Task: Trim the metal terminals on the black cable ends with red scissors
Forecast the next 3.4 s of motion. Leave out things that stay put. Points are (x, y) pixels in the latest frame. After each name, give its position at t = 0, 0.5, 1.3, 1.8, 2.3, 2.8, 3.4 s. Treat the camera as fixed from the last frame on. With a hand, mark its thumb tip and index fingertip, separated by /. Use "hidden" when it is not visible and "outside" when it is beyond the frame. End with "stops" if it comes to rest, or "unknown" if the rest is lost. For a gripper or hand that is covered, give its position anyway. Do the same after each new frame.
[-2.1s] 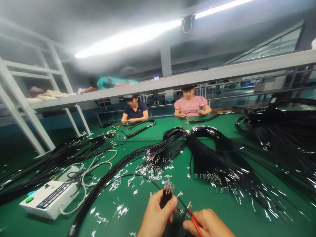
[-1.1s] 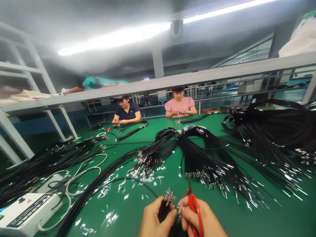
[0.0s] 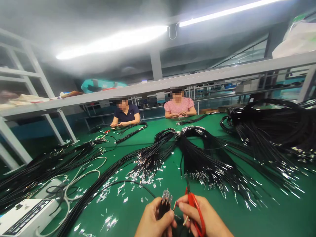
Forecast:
red-handled scissors: (192, 200) (189, 206) (190, 209) (189, 208) (189, 210) stops
left hand: (178, 211)/(173, 210) (180, 213)/(178, 214) (179, 210)/(175, 212) (179, 212)/(175, 209) (177, 207)/(173, 213) (177, 207)/(174, 213) (177, 207)/(175, 208)
right hand: (177, 200)/(177, 207) (176, 207)/(178, 211) (177, 207)/(178, 213) (176, 206)/(176, 211) (176, 207)/(177, 214) stops

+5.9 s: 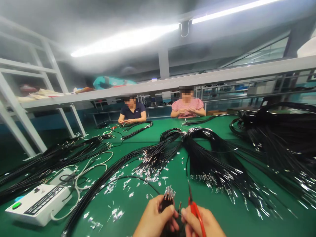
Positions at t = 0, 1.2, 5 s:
red-handled scissors: (193, 207) (199, 202) hidden
left hand: (178, 205)/(175, 206) (182, 207)/(179, 220) (183, 207)/(176, 212)
right hand: (181, 203)/(183, 220) (184, 201)/(185, 212) unknown

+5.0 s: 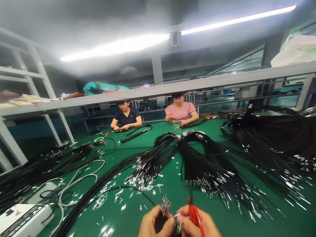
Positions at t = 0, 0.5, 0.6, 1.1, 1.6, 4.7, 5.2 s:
red-handled scissors: hidden hidden hidden (201, 203) (192, 208) hidden hidden
bundle of black cables with metal terminals: (163, 214) (165, 217) (167, 219) (166, 218) (166, 218) (164, 212) (164, 212)
left hand: (177, 216)/(171, 222) (178, 222)/(176, 233) (177, 225)/outside (178, 223)/(175, 227) (179, 223)/(173, 224) (177, 214)/(177, 220) (177, 221)/(177, 222)

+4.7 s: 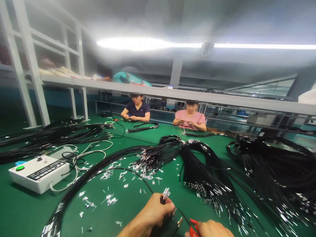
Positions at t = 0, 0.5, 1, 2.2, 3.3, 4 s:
red-handled scissors: hidden hidden (192, 228) (187, 220) (182, 185) (183, 190)
bundle of black cables with metal terminals: (163, 199) (163, 200) (165, 202) (167, 204) (161, 188) (164, 192)
left hand: (174, 204)/(173, 209) (174, 210)/(173, 211) (171, 209)/(172, 213) (172, 209)/(173, 216) (169, 190)/(169, 192) (172, 199)/(171, 198)

